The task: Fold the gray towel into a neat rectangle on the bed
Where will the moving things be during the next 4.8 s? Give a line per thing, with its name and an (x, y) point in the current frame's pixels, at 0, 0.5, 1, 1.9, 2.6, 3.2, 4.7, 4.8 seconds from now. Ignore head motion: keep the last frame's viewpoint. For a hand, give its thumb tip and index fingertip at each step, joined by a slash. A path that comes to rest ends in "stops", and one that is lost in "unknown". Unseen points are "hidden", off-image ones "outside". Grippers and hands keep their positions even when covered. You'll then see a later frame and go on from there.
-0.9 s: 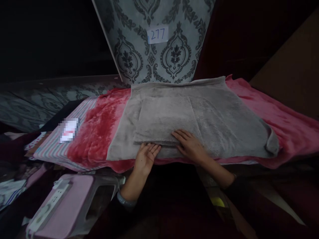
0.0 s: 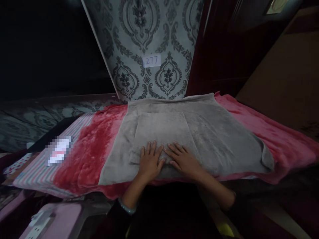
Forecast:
left hand: (162, 158)/(162, 147) (155, 145)/(154, 134) (157, 130)/(158, 122) (150, 126)/(146, 120) (143, 145)/(142, 136) (168, 168)/(171, 154) (162, 170)/(165, 158) (159, 170)/(162, 157)

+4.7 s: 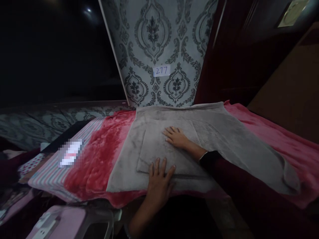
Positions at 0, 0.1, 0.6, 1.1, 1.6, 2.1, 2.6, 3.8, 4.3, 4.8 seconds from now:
left hand: (171, 181)/(175, 167) (168, 180)/(171, 166) (164, 183)/(165, 166) (164, 184)/(165, 167) (164, 183)/(164, 166) (164, 180)/(164, 165) (166, 175)/(167, 160) (172, 138)/(176, 131) (179, 141)/(182, 131) (195, 166)/(204, 163)
right hand: (164, 141)/(160, 135) (158, 145)/(154, 139) (148, 142)/(143, 137) (147, 144)/(142, 138) (147, 128)/(146, 123) (176, 149)/(173, 139) (184, 166)/(181, 154) (185, 135)/(178, 128) (179, 129)/(173, 125) (180, 128)/(173, 124)

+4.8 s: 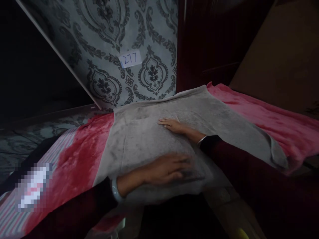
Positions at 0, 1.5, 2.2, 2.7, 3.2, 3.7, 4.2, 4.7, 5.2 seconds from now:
left hand: (182, 174)/(192, 166) (155, 211)/(165, 186) (138, 192)/(141, 176) (121, 183)/(128, 170) (142, 138)/(142, 129) (136, 128)/(135, 122) (149, 131)/(152, 125) (165, 126)/(169, 121) (170, 123)/(175, 119)
right hand: (164, 125)/(157, 122) (151, 131)/(143, 129) (131, 148)/(127, 140) (129, 193)/(118, 181) (133, 184)/(125, 170) (135, 192)/(122, 182) (146, 173)/(137, 160) (159, 164)/(150, 151) (166, 155)/(158, 143)

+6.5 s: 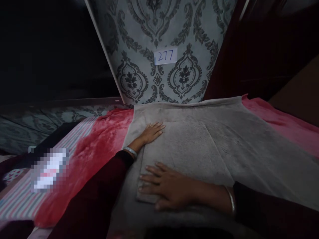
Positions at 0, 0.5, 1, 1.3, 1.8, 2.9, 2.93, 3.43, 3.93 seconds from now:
left hand: (162, 132)/(165, 126) (159, 135)/(161, 127) (146, 186)/(150, 172) (144, 183)/(144, 169) (144, 178)/(142, 165) (142, 181)/(141, 168) (142, 181)/(141, 168) (137, 200)/(135, 197) (165, 188)/(168, 178)
right hand: (155, 211)/(138, 192) (167, 219)/(151, 196) (230, 185)/(227, 168) (241, 191)/(235, 180) (237, 193)/(234, 183) (232, 203)/(229, 194) (230, 203)/(226, 193) (200, 189)/(201, 181) (198, 203)/(194, 194)

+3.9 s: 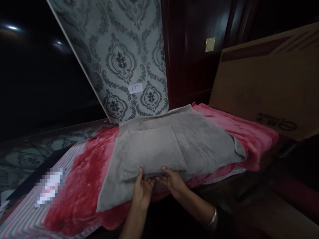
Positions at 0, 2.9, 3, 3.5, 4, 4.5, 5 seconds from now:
left hand: (143, 167)/(146, 162) (134, 147)/(131, 147) (133, 148)/(131, 147) (133, 151)/(129, 147) (131, 150)/(128, 148) (131, 150)/(129, 147) (133, 152)/(127, 147)
right hand: (161, 166)/(161, 166) (174, 140)/(177, 137) (174, 140)/(178, 137) (163, 151)/(163, 142) (160, 143)/(160, 136) (162, 144)/(163, 137) (161, 141)/(162, 135)

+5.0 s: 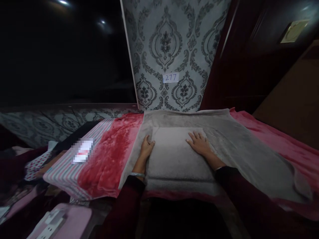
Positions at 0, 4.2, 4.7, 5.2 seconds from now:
folded gray towel: (178, 153) (184, 146) (187, 146) (188, 147)
left hand: (154, 141)/(148, 135) (172, 159)/(169, 158) (168, 157)/(164, 156) (158, 159)/(154, 158)
right hand: (186, 139)/(188, 133) (210, 146)/(210, 139) (209, 158)/(208, 154) (214, 162)/(211, 153)

